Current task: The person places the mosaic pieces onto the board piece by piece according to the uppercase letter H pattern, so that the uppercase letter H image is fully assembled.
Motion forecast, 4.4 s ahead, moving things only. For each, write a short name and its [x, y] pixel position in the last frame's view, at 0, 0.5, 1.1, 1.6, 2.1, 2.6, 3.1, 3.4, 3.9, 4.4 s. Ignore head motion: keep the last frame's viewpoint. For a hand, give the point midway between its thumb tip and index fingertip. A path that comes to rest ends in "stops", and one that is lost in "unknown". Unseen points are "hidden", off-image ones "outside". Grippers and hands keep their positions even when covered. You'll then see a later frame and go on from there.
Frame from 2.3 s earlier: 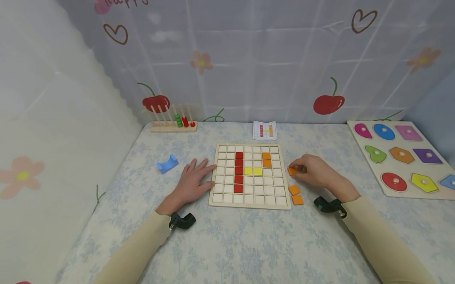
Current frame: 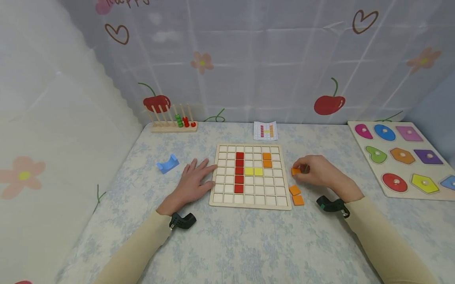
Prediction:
orange square tile: [296, 171] [283, 171] [271, 170] stops
right hand: [296, 174] [283, 173] [270, 172] [269, 173] [269, 173] [270, 173] [271, 172] [273, 172] [280, 170] [292, 177]

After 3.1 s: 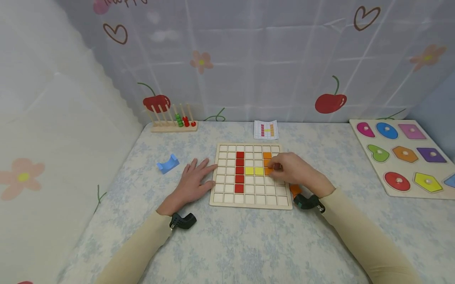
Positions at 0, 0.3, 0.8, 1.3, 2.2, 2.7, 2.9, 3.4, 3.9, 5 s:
right hand: [271, 172] [273, 171] [280, 170] [293, 176] [297, 186] stops

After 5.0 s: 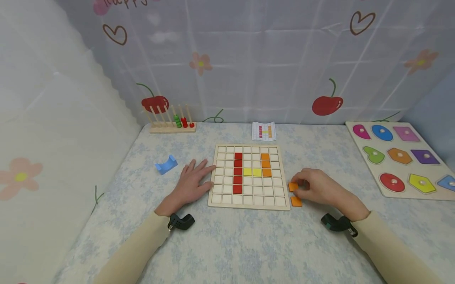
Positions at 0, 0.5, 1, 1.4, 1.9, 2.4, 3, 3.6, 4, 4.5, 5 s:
orange square tile: [293, 187] [293, 186] [293, 186] [293, 186] [280, 181] [270, 180] stops
right hand: [296, 189] [296, 189] [296, 189] [295, 188] [282, 183] [272, 182] stops

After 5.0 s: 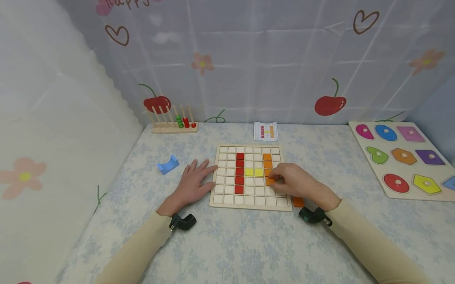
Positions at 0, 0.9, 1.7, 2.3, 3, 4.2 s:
right hand: [272, 183] [273, 183] [274, 183] [274, 183] [279, 183] [296, 203]

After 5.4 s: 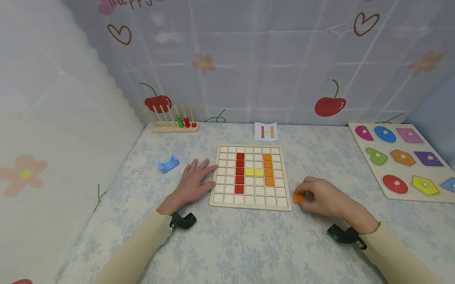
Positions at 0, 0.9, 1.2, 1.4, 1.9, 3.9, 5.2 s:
orange square tile: [299, 198] [299, 198] [299, 198] [299, 198] [294, 195] [272, 190] hidden
right hand: [300, 200] [300, 200] [301, 201] [301, 200] [295, 197] [273, 191] unknown

